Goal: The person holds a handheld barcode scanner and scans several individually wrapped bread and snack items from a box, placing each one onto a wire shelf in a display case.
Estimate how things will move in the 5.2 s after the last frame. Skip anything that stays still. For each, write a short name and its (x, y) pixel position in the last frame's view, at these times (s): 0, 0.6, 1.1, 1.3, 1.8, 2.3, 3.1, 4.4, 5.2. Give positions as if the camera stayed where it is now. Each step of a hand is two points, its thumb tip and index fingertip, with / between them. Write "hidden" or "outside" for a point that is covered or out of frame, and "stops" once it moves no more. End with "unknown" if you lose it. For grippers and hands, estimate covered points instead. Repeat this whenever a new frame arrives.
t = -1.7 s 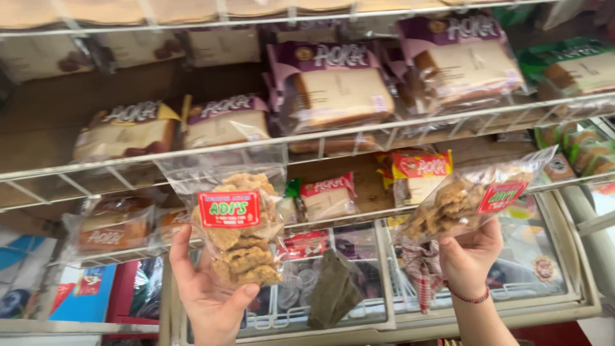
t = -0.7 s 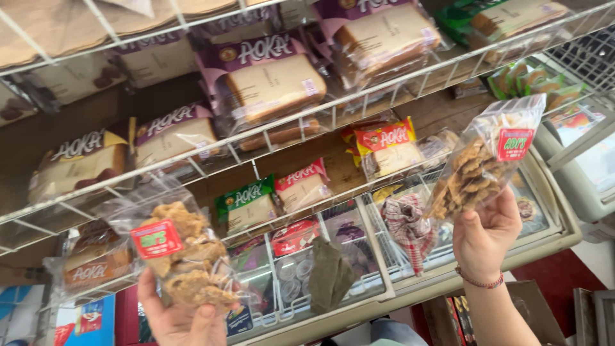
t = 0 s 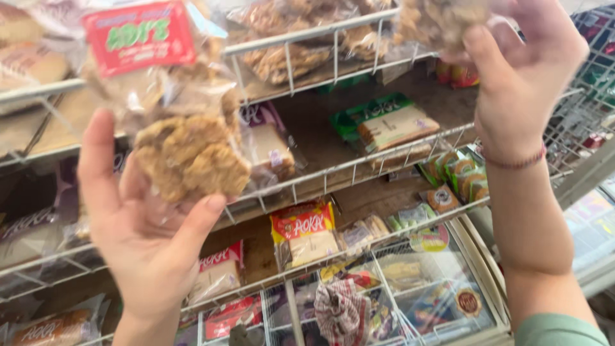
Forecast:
clear bag of fried crackers with red label: (168, 101) outside outside outside outside outside outside hidden hidden
clear bag of fried crackers with red label: (447, 21) outside outside outside outside outside outside hidden hidden
left hand: (214, 200)/(93, 120) (326, 60)/outside (339, 45)/outside outside outside outside (348, 19)/outside outside outside
right hand: (476, 36)/(497, 9) outside outside (389, 18)/outside outside outside outside outside outside

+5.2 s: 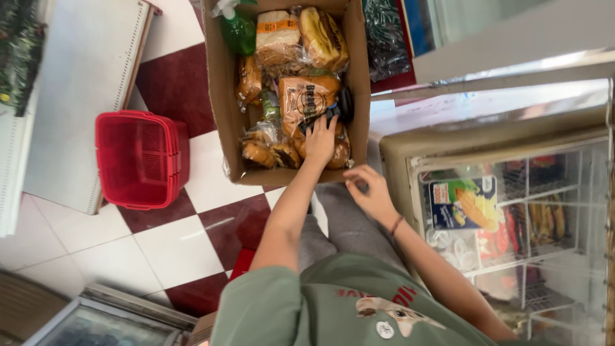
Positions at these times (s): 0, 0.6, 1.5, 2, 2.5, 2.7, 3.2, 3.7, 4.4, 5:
black handheld barcode scanner: (338, 108) (328, 109) (297, 107) (293, 106) (305, 95) (300, 98) (290, 91) (287, 96) (288, 98) (283, 92)
small wrapped chocolate-topped pastry: (285, 154) (298, 138) (315, 115) (315, 64) (288, 45) stops
left hand: (331, 136)/(335, 113) (329, 137)/(319, 118) (307, 144)/(296, 130) (303, 145)/(293, 131) (314, 142)/(309, 125) (312, 147)/(306, 130) (308, 140)/(301, 126) (303, 146)/(295, 133) (301, 153)/(295, 139) (301, 143)/(298, 136)
right hand: (349, 183)/(346, 175) (354, 165)/(351, 158) (326, 137)/(323, 123) (326, 100)/(331, 93) (302, 132)/(299, 125) (297, 131)/(292, 120) (304, 126)/(294, 121) (300, 116)/(301, 117) (304, 129)/(288, 121) (307, 128)/(292, 122)

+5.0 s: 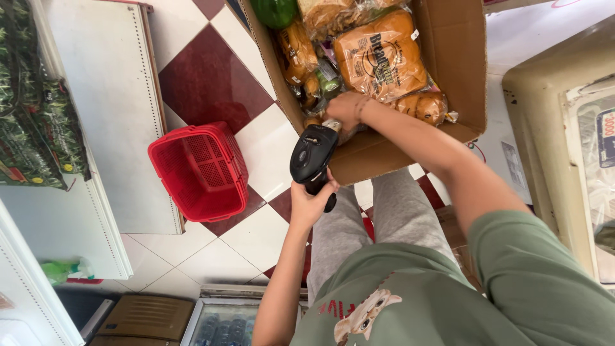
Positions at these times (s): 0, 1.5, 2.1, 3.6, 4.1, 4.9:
black handheld barcode scanner: (313, 158) outside outside outside outside (514, 276)
orange Aoka bread packet: (332, 123) outside outside outside outside outside
left hand: (334, 183)/(331, 175) outside outside outside outside (510, 293)/(512, 274)
right hand: (347, 132)/(330, 122) outside outside outside outside outside

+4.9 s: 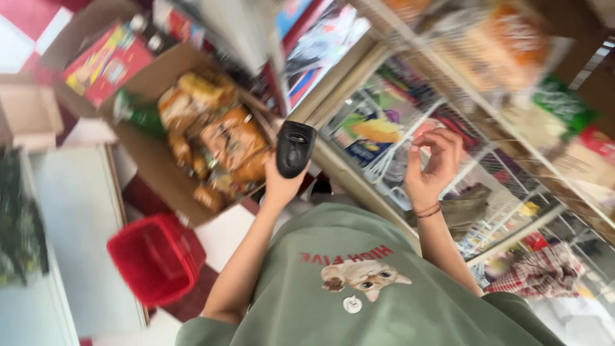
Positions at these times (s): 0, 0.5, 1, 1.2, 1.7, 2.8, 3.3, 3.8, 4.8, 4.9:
black handheld barcode scanner: (294, 149) (229, 198) (217, 160) (222, 157) (223, 154) (174, 147) (200, 156) (211, 157) (200, 180) (184, 188)
purple Aoka bread packet: hidden hidden hidden hidden hidden hidden hidden hidden (228, 146) (224, 162)
large bag of golden bread buns: (234, 140) (234, 140) (246, 144) (247, 141) (230, 131) (195, 129) (206, 136) stops
left hand: (308, 161)/(294, 149) (244, 199)/(239, 199) (226, 168)/(225, 167) (229, 163)/(228, 161) (229, 164)/(228, 158) (186, 154)/(175, 147) (213, 161)/(209, 158) (224, 163)/(221, 159) (212, 190)/(213, 173) (197, 201)/(196, 175)
right hand: (415, 144)/(427, 135) (275, 173)/(273, 166) (257, 142)/(266, 124) (255, 138)/(271, 123) (233, 133)/(245, 120) (197, 131)/(195, 137) (242, 150)/(244, 150) (251, 160)/(255, 162) (244, 166)/(245, 157) (245, 174)/(242, 165)

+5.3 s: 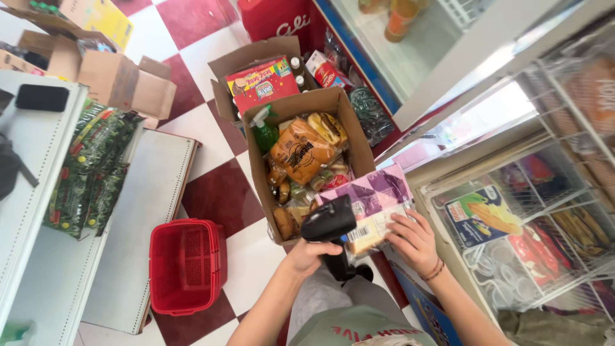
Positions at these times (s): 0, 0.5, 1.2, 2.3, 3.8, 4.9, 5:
black handheld barcode scanner: (330, 224) (383, 261) (419, 246) (427, 274) (502, 330) outside outside
purple Aoka bread packet: (370, 207) (436, 261) (498, 242) (505, 290) outside outside outside
left hand: (336, 253)/(344, 218) (383, 292)/(392, 257) (429, 275)/(419, 231) (428, 312)/(452, 282) outside/(527, 342) outside outside
right hand: (392, 237)/(390, 234) (456, 269)/(466, 239) (487, 271)/(495, 244) (485, 308)/(495, 302) outside outside outside

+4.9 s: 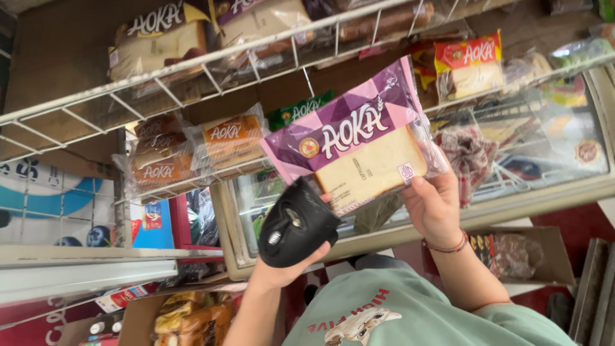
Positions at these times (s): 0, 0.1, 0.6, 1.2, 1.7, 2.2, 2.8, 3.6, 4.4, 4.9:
black handheld barcode scanner: (298, 223) (297, 210) (198, 148) (224, 60) (254, 55) (243, 66) (260, 256) outside (209, 327) (211, 323)
purple Aoka bread packet: (356, 144) (360, 125) (293, 33) outside outside outside hidden hidden hidden hidden
large bag of golden bread buns: (207, 327) (207, 327) (207, 327) (207, 327) (207, 327) (207, 327) (207, 327) (207, 327) (205, 304) (210, 327)
left hand: (329, 248)/(316, 199) (333, 233)/(313, 182) (262, 164)/(221, 119) (266, 86)/(206, 36) (275, 78)/(249, 40) (265, 86)/(241, 47) (275, 261)/(265, 257) (232, 343)/outside (217, 324)/(213, 324) (219, 324)/(213, 321)
right hand: (414, 178)/(418, 141) (414, 164)/(425, 124) (365, 72)/(381, 37) (357, 10)/(373, 2) (364, 10)/(371, 6) (371, 16)/(373, 6) (298, 196)/(295, 194) (240, 291)/(238, 289) (235, 288)/(224, 276) (248, 310)/(235, 305)

